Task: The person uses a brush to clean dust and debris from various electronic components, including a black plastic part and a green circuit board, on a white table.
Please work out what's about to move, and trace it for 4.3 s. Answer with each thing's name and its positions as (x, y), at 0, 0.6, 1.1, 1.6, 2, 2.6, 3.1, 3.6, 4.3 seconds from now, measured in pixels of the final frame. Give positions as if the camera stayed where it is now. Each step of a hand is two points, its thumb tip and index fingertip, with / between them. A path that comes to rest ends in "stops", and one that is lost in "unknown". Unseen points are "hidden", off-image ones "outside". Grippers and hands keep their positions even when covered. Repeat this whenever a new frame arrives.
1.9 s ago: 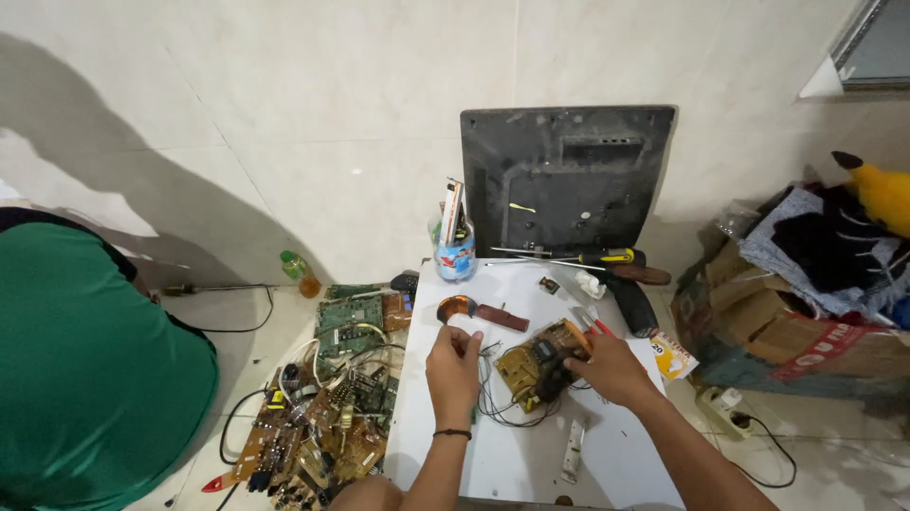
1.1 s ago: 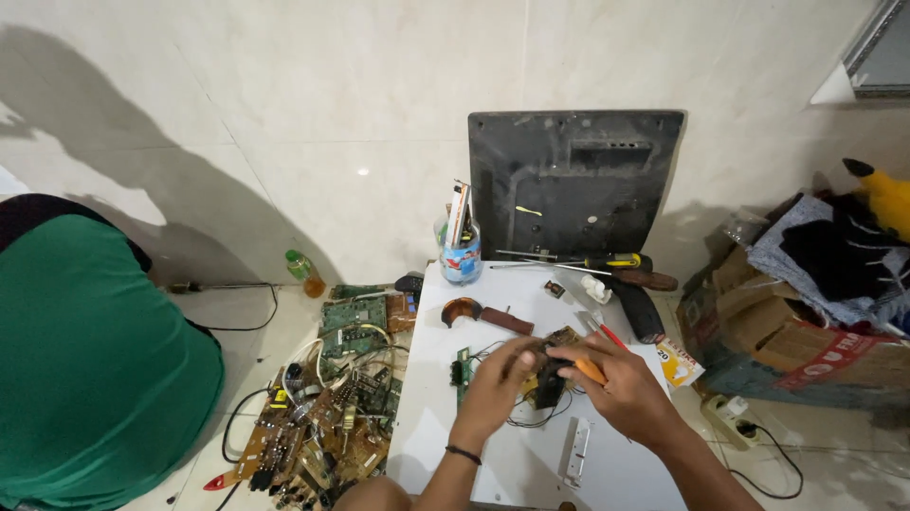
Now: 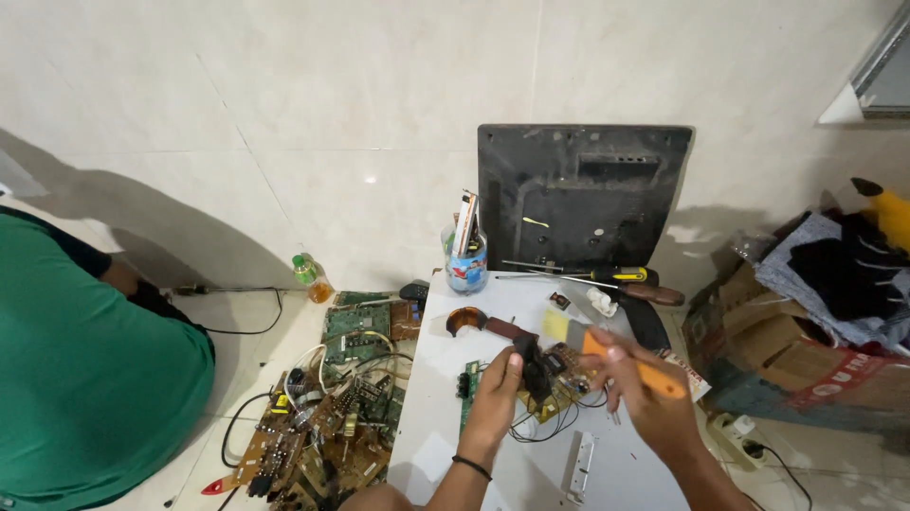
orange-handled paintbrush: (611, 355) (583, 368) (587, 366) (582, 364) (573, 421) (576, 386) (576, 390) (586, 387) (567, 408)
black plastic cover: (532, 368) (529, 376) (524, 371) (517, 373) stops
left hand: (516, 356)/(526, 344) (514, 353)/(530, 358) (508, 352)/(525, 352) (503, 348)/(526, 351) (495, 344)/(511, 365) (495, 344)/(517, 342) (495, 345)/(514, 363) (496, 346)/(508, 370) (497, 346)/(502, 374)
right hand: (609, 356)/(595, 331) (591, 369)/(567, 383) (596, 365)/(577, 348) (589, 362)/(568, 343) (561, 391)/(560, 430) (579, 372)/(572, 398) (579, 371)/(559, 378) (593, 371)/(578, 374) (562, 394)/(563, 425)

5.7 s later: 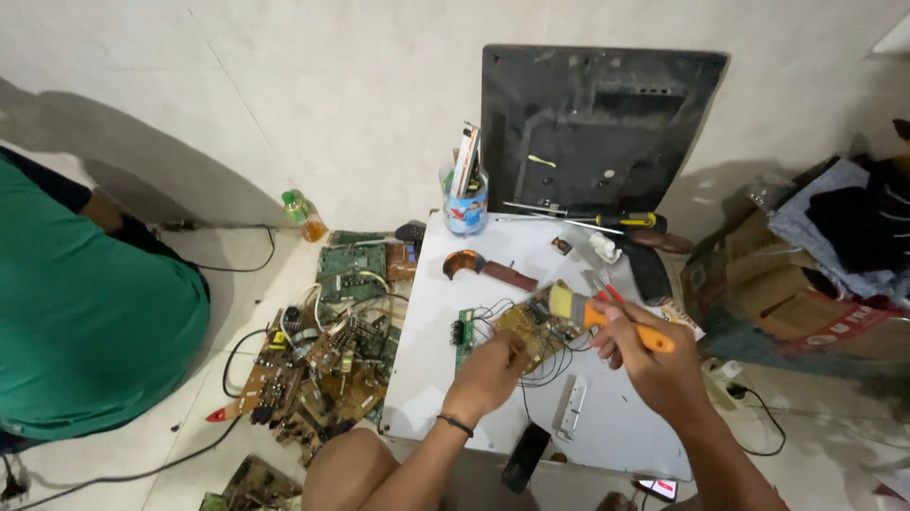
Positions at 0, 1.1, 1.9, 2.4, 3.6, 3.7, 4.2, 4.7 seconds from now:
orange-handled paintbrush: (607, 318) (590, 326) (593, 333) (588, 326) (580, 325) (582, 347) (591, 314) (573, 327)
black plastic part with small speaker: (539, 311) (491, 342) (513, 332) (505, 328) (497, 328) (498, 328) (498, 320) (492, 325)
left hand: (531, 348)/(524, 356) (478, 315)/(497, 318) (504, 319)/(516, 321) (495, 313)/(508, 311) (481, 304)/(500, 300) (480, 306)/(501, 302) (476, 298)/(499, 289) (477, 298)/(498, 289)
right hand: (613, 314)/(589, 305) (596, 325)/(577, 293) (604, 318)/(578, 314) (596, 316)/(570, 313) (592, 317)/(554, 321) (592, 324)/(559, 338) (614, 304)/(581, 291) (593, 321)/(562, 318)

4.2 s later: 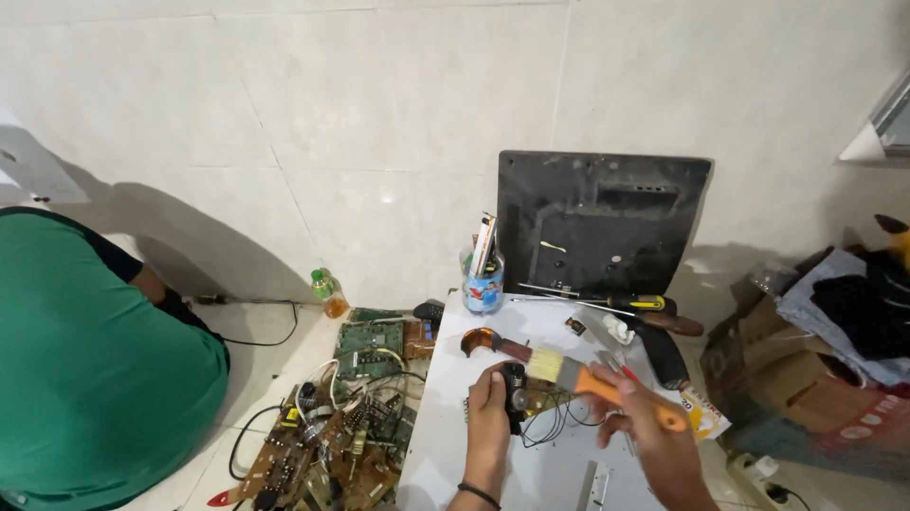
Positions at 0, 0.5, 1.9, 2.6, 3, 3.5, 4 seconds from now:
orange-handled paintbrush: (603, 389) (586, 402) (613, 384) (595, 385) (587, 452) (602, 380) (598, 416)
right hand: (624, 379)/(593, 368) (605, 396)/(576, 394) (624, 375)/(599, 361) (605, 384)/(586, 362) (585, 424)/(568, 448) (613, 379)/(593, 358) (605, 395)/(573, 407)

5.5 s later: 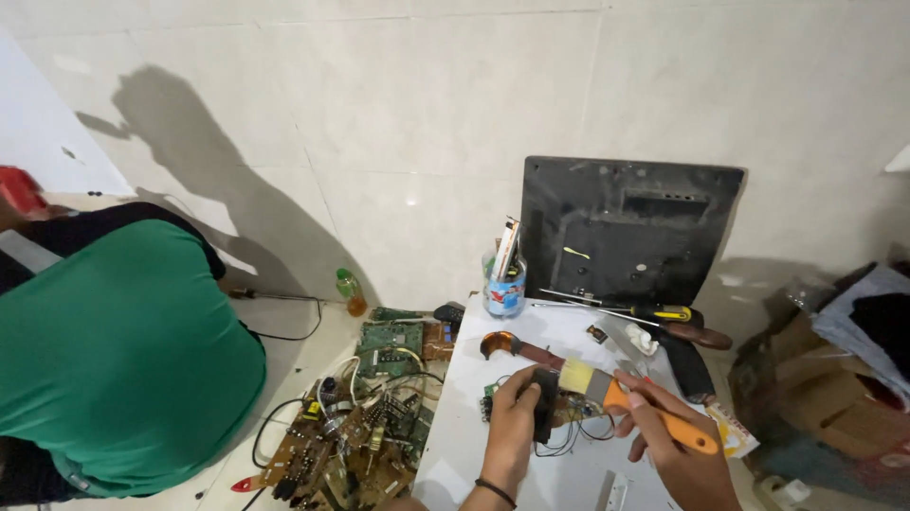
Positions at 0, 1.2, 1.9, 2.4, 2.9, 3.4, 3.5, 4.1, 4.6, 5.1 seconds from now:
orange-handled paintbrush: (634, 405) (643, 419) (673, 398) (671, 398) (639, 404) (610, 417) (607, 426) (599, 439) (607, 439) (600, 443)
black plastic part with small speaker: (543, 405) (547, 390) (552, 394) (550, 394) (558, 392) (573, 403) stops
left hand: (535, 386)/(547, 367) (542, 397)/(548, 351) (546, 398)/(558, 353) (537, 390)/(556, 350) (548, 385)/(551, 347) (574, 399)/(573, 357) (576, 399)/(576, 358) (580, 403)/(586, 367) (574, 399)/(579, 361) (571, 402)/(580, 363)
right hand: (633, 394)/(618, 375) (645, 401)/(619, 390) (684, 379)/(658, 371) (681, 380)/(652, 373) (633, 399)/(615, 395) (593, 420)/(584, 400) (593, 428)/(583, 395) (592, 440)/(594, 410) (587, 430)/(582, 400) (597, 437)/(576, 395)

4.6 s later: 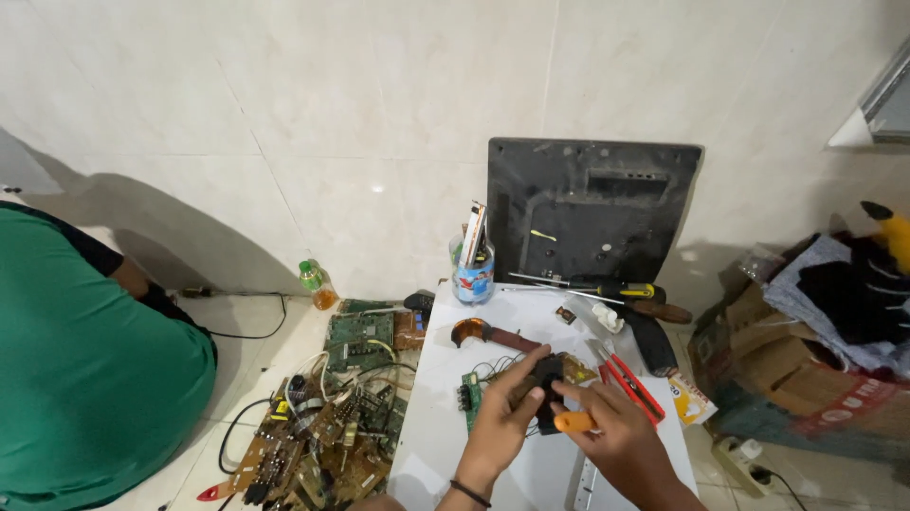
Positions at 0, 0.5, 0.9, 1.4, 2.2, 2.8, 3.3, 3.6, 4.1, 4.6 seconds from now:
orange-handled paintbrush: (579, 422) (572, 425) (576, 429) (580, 421) (580, 418) (600, 410) (610, 394) (614, 395) (624, 404) (622, 406)
left hand: (545, 386)/(549, 347) (543, 389)/(550, 348) (543, 389)/(551, 350) (548, 389)/(556, 354) (545, 386)/(552, 353) (526, 381)/(531, 352) (536, 386)/(550, 365) (544, 391)/(555, 369) (541, 384)/(551, 368) (539, 380)/(551, 367)
right hand: (559, 414)/(553, 385) (569, 420)/(548, 380) (559, 419)/(548, 386) (562, 419)/(551, 398) (554, 425)/(569, 422) (566, 401)/(556, 415) (587, 397)/(583, 406) (588, 397)/(582, 392) (578, 393)/(564, 381) (577, 393)/(557, 374)

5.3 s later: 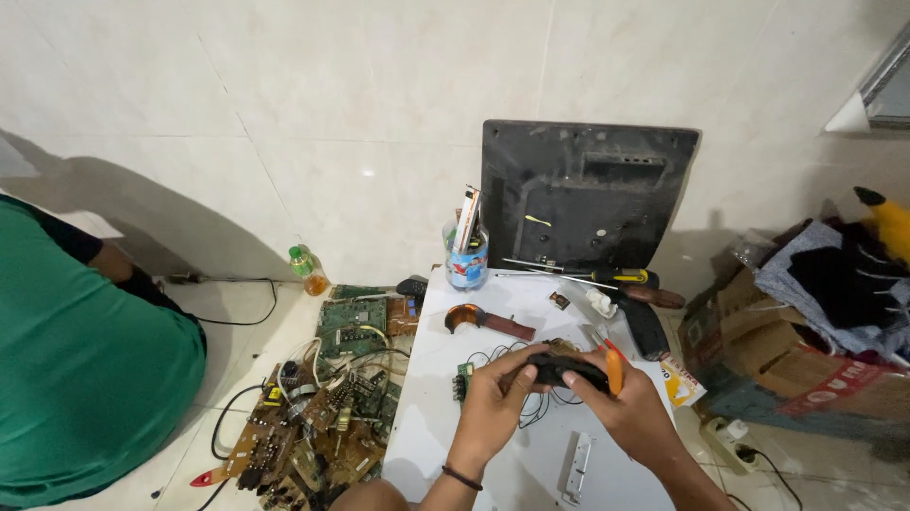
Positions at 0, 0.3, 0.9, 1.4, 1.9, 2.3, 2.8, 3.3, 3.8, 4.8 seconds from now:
orange-handled paintbrush: (616, 380) (612, 384) (602, 392) (604, 393) (604, 388) (608, 385) (613, 388) (601, 394) stops
left hand: (535, 365)/(548, 348) (551, 379)/(552, 355) (543, 386)/(542, 366) (542, 383)/(542, 364) (548, 381)/(556, 356) (550, 385)/(558, 357) (544, 379)/(553, 353) (541, 373)/(544, 345) (552, 382)/(552, 350) (556, 386)/(552, 353)
right hand: (571, 378)/(566, 365) (566, 379)/(553, 360) (559, 389)/(547, 368) (560, 387)/(548, 367) (567, 389)/(566, 373) (568, 390)/(557, 373) (565, 385)/(557, 364) (559, 379)/(570, 364) stops

